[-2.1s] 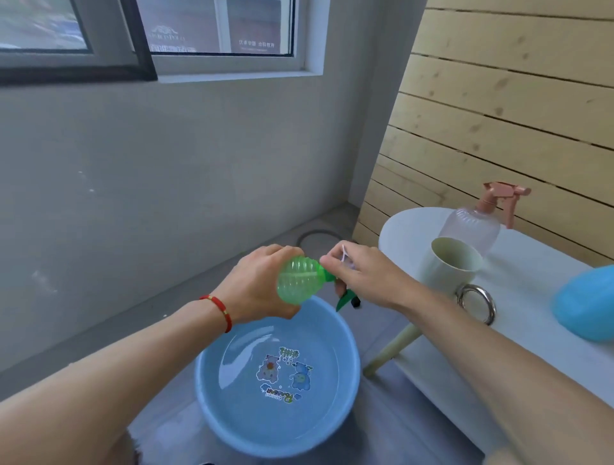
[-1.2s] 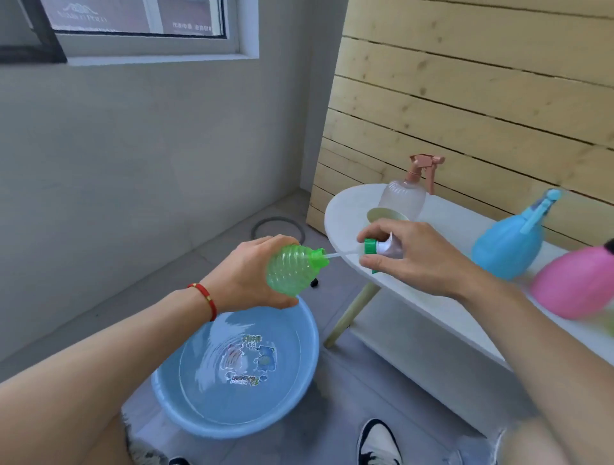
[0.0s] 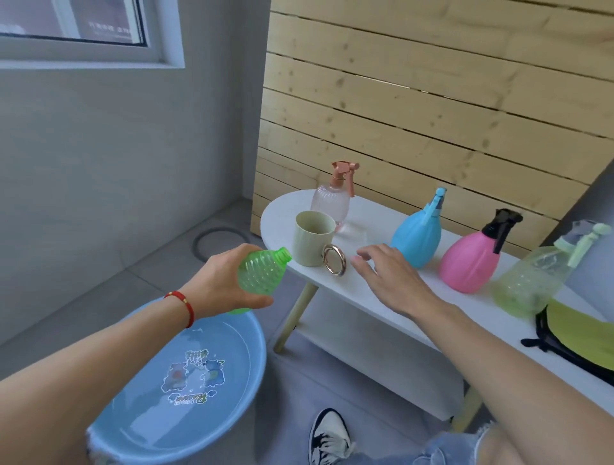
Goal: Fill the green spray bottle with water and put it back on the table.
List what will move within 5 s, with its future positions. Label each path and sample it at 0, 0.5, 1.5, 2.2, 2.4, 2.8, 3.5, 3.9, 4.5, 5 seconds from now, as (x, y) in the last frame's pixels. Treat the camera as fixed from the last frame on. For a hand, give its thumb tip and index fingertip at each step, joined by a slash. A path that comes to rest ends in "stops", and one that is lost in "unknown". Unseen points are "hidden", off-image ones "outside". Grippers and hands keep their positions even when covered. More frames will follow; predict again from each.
green translucent bottle: (260, 273) (198, 277) (112, 349) (120, 332) (134, 320) (144, 324) (154, 332) (149, 336) (147, 342) (147, 343)
cream mug with metal ring handle: (313, 238) (255, 242) (201, 359) (180, 309) (181, 278) (183, 268) (183, 274) (182, 273) (183, 269) (183, 267)
left hand: (268, 300)/(264, 255) (210, 299)/(199, 263) (121, 368)/(117, 326) (131, 348)/(126, 305) (148, 337)/(140, 297) (157, 341)/(150, 296) (161, 347)/(157, 300) (156, 351)/(153, 302) (153, 357)/(150, 307) (154, 357)/(150, 308)
right hand: (354, 255)/(358, 256) (280, 243)/(279, 268) (212, 376)/(208, 380) (210, 301)/(215, 310) (210, 267)/(227, 273) (211, 256)/(237, 261) (209, 258)/(228, 265) (206, 256)/(226, 267) (206, 252)/(222, 265) (204, 251)/(222, 263)

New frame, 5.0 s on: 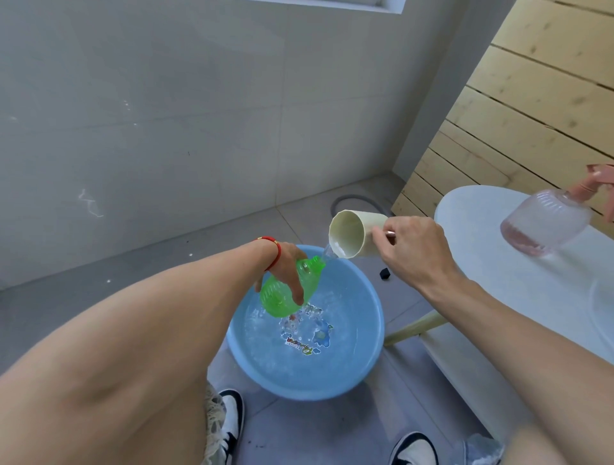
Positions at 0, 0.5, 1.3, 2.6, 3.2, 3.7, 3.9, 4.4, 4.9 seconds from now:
green translucent bottle: (293, 288) (298, 288) (301, 284) (285, 275) (267, 269) (284, 265) (292, 267) (295, 277) (295, 278)
cream mug with metal ring handle: (356, 234) (358, 229) (355, 208) (332, 312) (304, 301) (351, 235) (353, 230) (348, 233) (347, 231)
left hand: (298, 305)/(301, 255) (306, 303)/(305, 256) (311, 297)/(310, 250) (307, 288)/(292, 263) (278, 290)/(269, 263) (291, 285)/(297, 246) (301, 287)/(306, 253) (302, 298)/(306, 256) (303, 297)/(307, 256)
right hand: (381, 225)/(395, 244) (378, 225)/(394, 244) (375, 209)/(391, 229) (341, 334)/(335, 330) (327, 309)/(324, 320) (378, 224)/(390, 248) (381, 223)/(399, 248) (370, 223)/(401, 241) (368, 219)/(389, 243)

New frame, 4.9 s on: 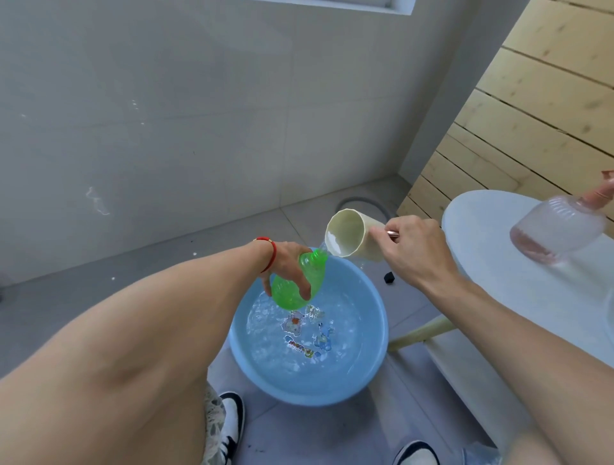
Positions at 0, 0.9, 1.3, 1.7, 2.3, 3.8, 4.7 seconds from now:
green translucent bottle: (298, 281) (295, 283) (294, 285) (296, 284) (296, 283) (295, 269) (288, 273)
cream mug with metal ring handle: (353, 235) (353, 229) (352, 227) (353, 222) (351, 214) (351, 248) (339, 305)
left hand: (306, 301)/(311, 259) (301, 303)/(307, 261) (301, 306)/(309, 265) (303, 304)/(310, 268) (302, 303)/(311, 270) (302, 289)/(313, 254) (295, 291)/(308, 261)
right hand: (374, 223)/(395, 248) (374, 221)/(395, 244) (373, 222)/(392, 243) (371, 219)/(393, 240) (369, 214)/(389, 233) (376, 242)/(381, 266) (354, 314)/(360, 339)

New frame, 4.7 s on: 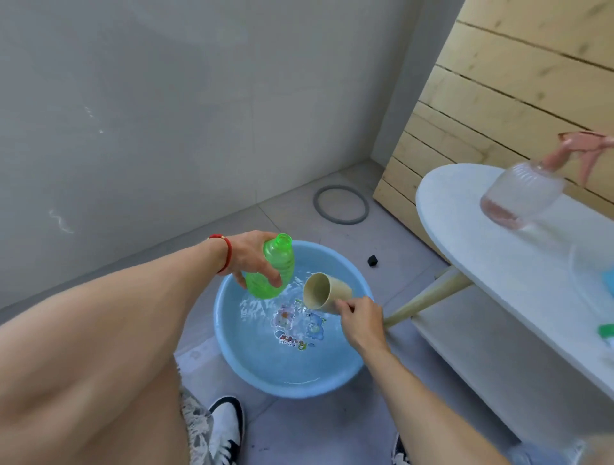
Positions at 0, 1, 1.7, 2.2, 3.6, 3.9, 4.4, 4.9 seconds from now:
green translucent bottle: (272, 268) (342, 255) (345, 254) (298, 249) (327, 248) (323, 252) (319, 253) (317, 252)
white and green spray head: (607, 335) hidden (492, 291) (430, 281) (370, 215) (367, 224) (359, 225) (354, 225)
cream mug with metal ring handle: (326, 293) (499, 218) stops
left hand: (280, 286)/(290, 254) (358, 276)/(359, 246) (362, 274)/(363, 243) (312, 267)/(312, 236) (345, 270)/(349, 231) (338, 274)/(339, 241) (332, 274)/(336, 240) (328, 273)/(329, 238)
right hand: (343, 300)/(351, 324) (608, 276)/(605, 291) (498, 269)/(483, 239) (408, 262)/(407, 243) (340, 210)/(385, 223) (336, 225)/(375, 236) (329, 229)/(368, 232) (332, 233)/(352, 237)

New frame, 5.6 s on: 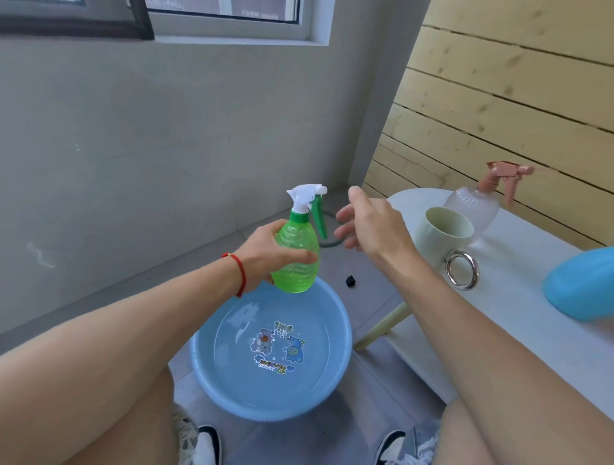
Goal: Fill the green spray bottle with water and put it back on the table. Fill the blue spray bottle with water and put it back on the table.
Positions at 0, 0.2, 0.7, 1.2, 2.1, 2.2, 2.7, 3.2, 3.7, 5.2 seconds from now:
green translucent bottle: (296, 257) (327, 245) (534, 206) (524, 258) (526, 247) stops
white and green spray head: (306, 199) (336, 178) (605, 102) (575, 212) (576, 205) stops
blue bottle: (582, 284) (582, 284) (582, 284) (582, 284) (573, 279) (568, 282) (460, 255) (328, 252) (302, 255) (357, 276)
blue and grey spray head: outside outside outside outside outside outside (587, 238) (383, 252) (344, 246) (594, 331)
left hand: (318, 259)/(308, 237) (353, 248)/(334, 222) (584, 209)/(556, 180) (564, 266)/(527, 218) (538, 285)/(552, 236) (571, 303)/(569, 240) (480, 307)/(493, 223) (318, 281)/(338, 220) (288, 283)/(307, 227) (354, 313)/(376, 255)
right hand: (354, 190)/(338, 222) (381, 216)/(367, 234) (595, 228)/(572, 213) (613, 284)/(604, 277) (572, 277)/outside (575, 281)/outside (579, 287)/(544, 229) (362, 241)/(373, 246) (333, 227)/(333, 229) (603, 341)/(586, 322)

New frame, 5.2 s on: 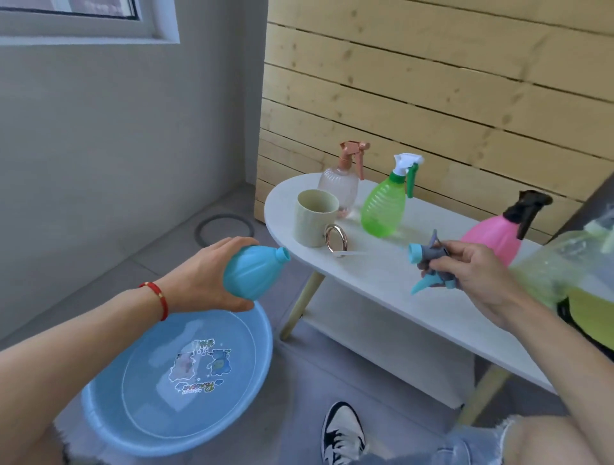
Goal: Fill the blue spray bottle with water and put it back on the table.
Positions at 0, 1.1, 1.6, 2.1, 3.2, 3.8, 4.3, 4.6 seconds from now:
cream mug with metal ring handle: (316, 218) (288, 218) (213, 324) (223, 324) (183, 308) (184, 252) (189, 252) (190, 254)
blue bottle: (253, 270) (207, 265) (111, 334) (130, 328) (101, 333) (133, 312) (150, 313) (155, 314)
blue and grey spray head: (434, 260) (419, 262) (419, 262) (419, 262) (419, 262) (419, 262) hidden hidden
left hand: (250, 306)/(259, 246) (214, 298)/(210, 247) (121, 356)/(115, 314) (136, 351)/(133, 309) (111, 362)/(111, 307) (144, 335)/(140, 292) (154, 339)/(159, 294) (159, 337)/(162, 293)
right hand: (432, 266)/(421, 255) (316, 221)/(320, 235) (234, 321)/(234, 330) (230, 341)/(231, 349) (209, 296)/(210, 314) (213, 241)/(216, 259) (211, 241)/(220, 260) (211, 241)/(221, 261)

